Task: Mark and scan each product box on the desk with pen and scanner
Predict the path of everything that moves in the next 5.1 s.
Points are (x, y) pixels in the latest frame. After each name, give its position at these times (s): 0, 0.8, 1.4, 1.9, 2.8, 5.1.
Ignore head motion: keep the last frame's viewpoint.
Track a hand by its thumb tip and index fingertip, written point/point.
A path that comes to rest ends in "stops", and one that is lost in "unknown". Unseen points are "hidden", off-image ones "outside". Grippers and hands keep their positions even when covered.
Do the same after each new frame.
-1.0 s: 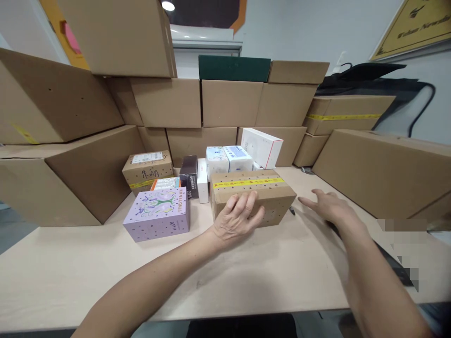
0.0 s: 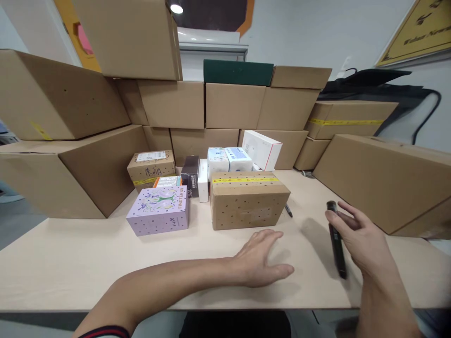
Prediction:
dotted brown cardboard box with yellow tape: (249, 199) (249, 199) (249, 199) (249, 199) (249, 199) (361, 164)
black handheld scanner: (336, 239) (277, 226) (275, 210) (271, 205) (304, 218) (336, 247)
left hand: (294, 278)/(283, 233) (281, 229)/(279, 205) (290, 212)/(290, 198) (284, 205)/(290, 195) unknown
right hand: (326, 210)/(334, 202) (274, 187)/(280, 173) (276, 177)/(287, 163) (269, 177)/(283, 159) (299, 217)/(325, 197) (360, 188)/(438, 170)

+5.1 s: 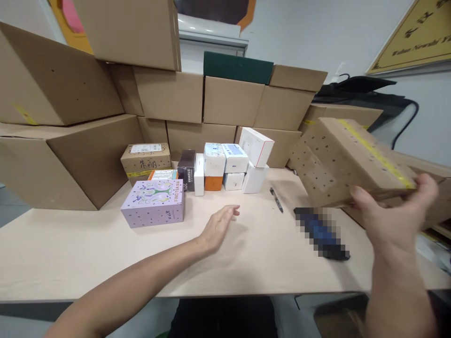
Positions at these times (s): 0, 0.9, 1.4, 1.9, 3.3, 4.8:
dotted brown cardboard box with yellow tape: (349, 162) (309, 178) stops
flat white product box: (256, 146) (256, 146) (269, 141) (239, 200) (240, 196) (243, 200)
left hand: (230, 208)/(239, 207) (238, 219)/(245, 223) (211, 196)/(216, 192) unknown
right hand: (345, 186)/(411, 171) (266, 157)/(280, 149) (285, 170)/(289, 164) (260, 209)/(255, 196) (263, 198)/(264, 187) (268, 205)/(264, 200)

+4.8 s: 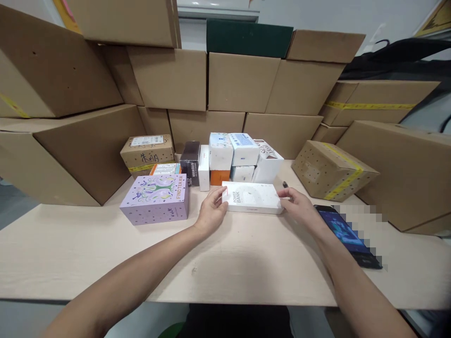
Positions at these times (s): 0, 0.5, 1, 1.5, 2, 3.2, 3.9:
pen: (285, 186) (293, 195) (323, 188) (287, 190) (306, 182) (291, 203) (291, 203)
black handheld scanner: (347, 236) (347, 236) (347, 236) (347, 236) (347, 236) (341, 244) (275, 239)
left hand: (228, 203)/(228, 188) (228, 205)/(233, 196) (237, 217)/(244, 207) (236, 219)/(246, 208) (236, 219)/(246, 208) (274, 236)/(277, 236) (259, 212)/(276, 213)
right hand: (281, 202)/(276, 196) (297, 198)/(300, 200) (291, 190)/(291, 191) (267, 197)/(267, 199) (283, 189)/(282, 193) (324, 247)/(352, 239) (270, 247)/(294, 228)

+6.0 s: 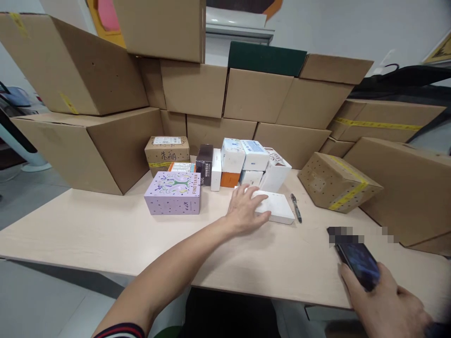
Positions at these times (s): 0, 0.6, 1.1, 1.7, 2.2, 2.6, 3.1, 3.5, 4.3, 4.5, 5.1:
flat white product box: (266, 206) (269, 211) (315, 184) stops
white Super Meal box: (276, 170) (276, 170) (276, 170) (273, 172) (302, 195) (262, 201) (260, 203) (258, 200) (268, 205) (265, 195) (253, 194)
left hand: (270, 214)/(271, 200) (255, 210)/(257, 194) (261, 211)/(261, 207) (256, 211)/(260, 208) (244, 192)/(247, 188) (235, 175)/(242, 186) (231, 186)/(237, 182) (232, 188)/(231, 185) (242, 215)/(238, 181) (246, 208)/(240, 180) (235, 189)/(235, 183)

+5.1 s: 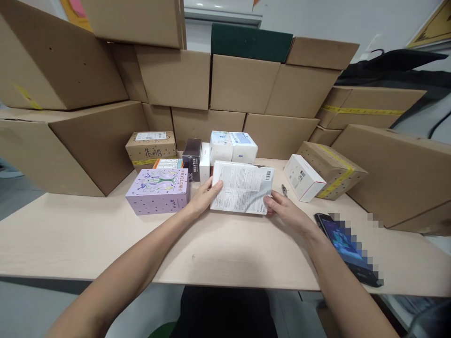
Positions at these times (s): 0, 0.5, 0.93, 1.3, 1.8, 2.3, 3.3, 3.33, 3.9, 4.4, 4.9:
pen: (285, 191) (285, 191) (285, 191) (283, 193) (276, 212) (276, 212) (290, 197) (292, 204) (280, 215) (283, 214) (287, 205)
white Super Meal box: (242, 188) (247, 185) (243, 190) (244, 190) (246, 192) (251, 188) (258, 191) stops
left hand: (222, 184)/(224, 177) (229, 194)/(223, 176) (227, 187)/(220, 180) (226, 187)/(219, 177) (226, 182)/(215, 173) (227, 207)/(219, 171) (242, 209)/(235, 175) (242, 209)/(235, 175) (243, 207)/(237, 176) (242, 208)/(236, 176) (239, 207)/(235, 176)
right hand: (263, 196)/(257, 195) (271, 189)/(262, 198) (282, 193)/(288, 192) (283, 198)/(283, 196) (267, 197)/(264, 196) (273, 198)/(273, 190) (282, 191)/(274, 187) (276, 193)/(271, 188) (260, 199)/(258, 196) (261, 198)/(258, 197) (274, 191)/(269, 193)

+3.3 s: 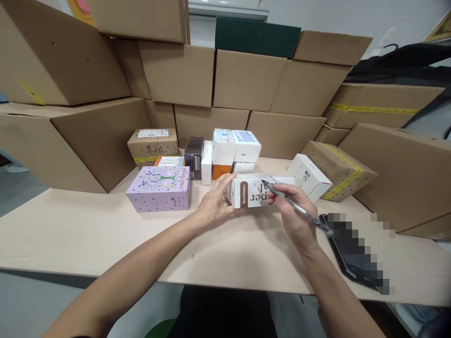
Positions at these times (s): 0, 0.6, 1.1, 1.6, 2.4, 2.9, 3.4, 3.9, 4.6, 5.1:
pen: (297, 207) (284, 217) (286, 216) (292, 207) (287, 218) (284, 221) stops
black handheld scanner: (354, 252) (354, 252) (354, 252) (354, 252) (354, 252) (342, 240) (286, 255) (265, 243) (261, 238) (264, 237)
white Super Meal box: (261, 192) (261, 191) (262, 191) (261, 191) (257, 191) (256, 192) (251, 190) stops
left hand: (244, 209)/(237, 174) (245, 207)/(239, 175) (244, 208)/(238, 175) (241, 207)/(237, 175) (222, 205)/(235, 183) (225, 208)/(241, 199) (263, 256)/(270, 243) (252, 226)/(266, 230) stops
right hand: (279, 194)/(274, 188) (262, 199)/(260, 196) (264, 198)/(260, 197) (277, 191)/(272, 193) (294, 205)/(289, 195) (328, 240)/(363, 243) (275, 263)/(315, 245) (253, 252)/(294, 237) (246, 248)/(287, 233) (243, 247)/(289, 232)

